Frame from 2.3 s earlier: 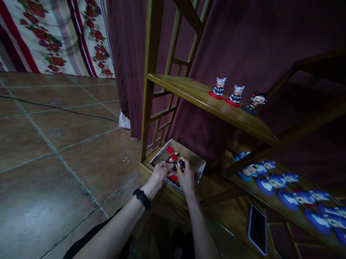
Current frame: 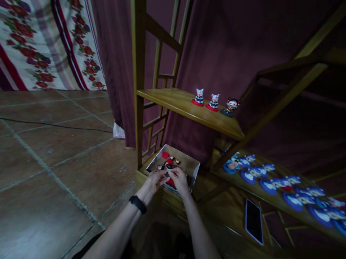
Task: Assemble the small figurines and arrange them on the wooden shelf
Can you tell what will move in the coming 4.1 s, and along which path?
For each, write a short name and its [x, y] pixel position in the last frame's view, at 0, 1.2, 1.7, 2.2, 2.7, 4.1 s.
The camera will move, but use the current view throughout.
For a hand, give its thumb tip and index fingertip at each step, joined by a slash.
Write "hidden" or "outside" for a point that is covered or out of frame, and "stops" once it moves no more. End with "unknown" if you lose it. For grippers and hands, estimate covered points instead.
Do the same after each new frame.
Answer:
black-haired figurine with red buns on a dark base: [169, 167] [170, 167] [168, 171] [167, 198] [175, 227] [172, 228]
left hand: [168, 171]/[165, 172] [172, 171]/[170, 170] [169, 174]/[166, 173] [165, 200]/[163, 199] [175, 234]/[171, 231] [172, 231]/[167, 226]
right hand: [170, 172]/[170, 172] [173, 171]/[172, 170] [173, 174]/[172, 172] [179, 203]/[177, 193] [182, 233]/[180, 215] [173, 238]/[174, 229]

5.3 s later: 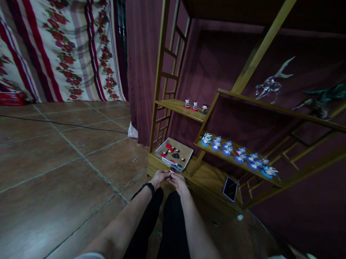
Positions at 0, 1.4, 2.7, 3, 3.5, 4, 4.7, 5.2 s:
right hand: [171, 174]/[172, 174] [172, 174]/[173, 173] [177, 169]/[173, 170] [173, 172]/[173, 171] [172, 173]/[172, 173] [172, 173]/[172, 173] [172, 173]/[172, 172] [169, 175]/[171, 173]

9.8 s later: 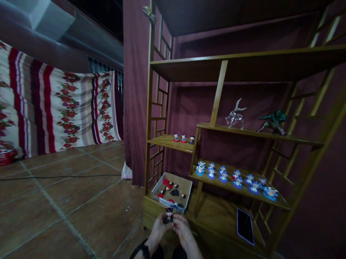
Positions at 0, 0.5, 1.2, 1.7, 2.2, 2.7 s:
black-haired figurine with red buns on a dark base: [169, 215] [159, 190] [159, 166] [172, 211] [174, 214] [174, 218]
left hand: [175, 223]/[170, 217] [164, 197]/[162, 194] [165, 173]/[161, 170] [173, 222]/[171, 213] [173, 225]/[173, 212] [172, 225]/[172, 213]

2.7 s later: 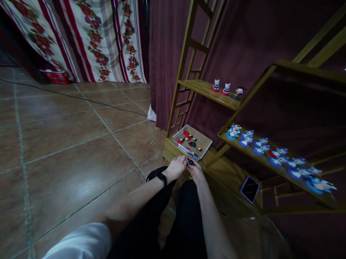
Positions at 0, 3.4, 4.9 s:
black-haired figurine with red buns on a dark base: [190, 163] [195, 75] [195, 75]
left hand: [187, 166]/[189, 158] [218, 82]/[216, 77] [189, 140]/[190, 139]

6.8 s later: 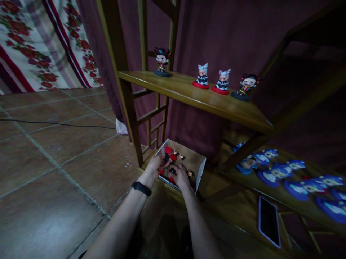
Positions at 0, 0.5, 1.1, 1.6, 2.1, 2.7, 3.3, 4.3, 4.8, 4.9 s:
black-haired figurine in dark outfit: [173, 171] [181, 159] [186, 157] [183, 157] [183, 157] [182, 159] [180, 160] [179, 159] [177, 188] [177, 199]
dark round figurine base: [166, 158] [172, 160] [178, 162] [177, 161] [178, 161] [177, 163] [176, 165] [177, 165] [176, 198] [175, 210]
left hand: [165, 155]/[167, 154] [171, 157]/[172, 158] [175, 161]/[177, 161] [176, 158]/[177, 161] [177, 159]/[177, 161] [177, 159]/[178, 162] [176, 160]/[177, 162] [176, 162]/[176, 162] [175, 191]/[175, 187] [176, 202]/[176, 198]
right hand: [173, 174]/[171, 166] [183, 159]/[184, 155] [185, 159]/[189, 154] [183, 160]/[186, 154] [183, 160]/[186, 154] [183, 161]/[184, 154] [181, 163]/[182, 156] [186, 163]/[189, 153] [182, 196]/[181, 188] [181, 208]/[181, 199]

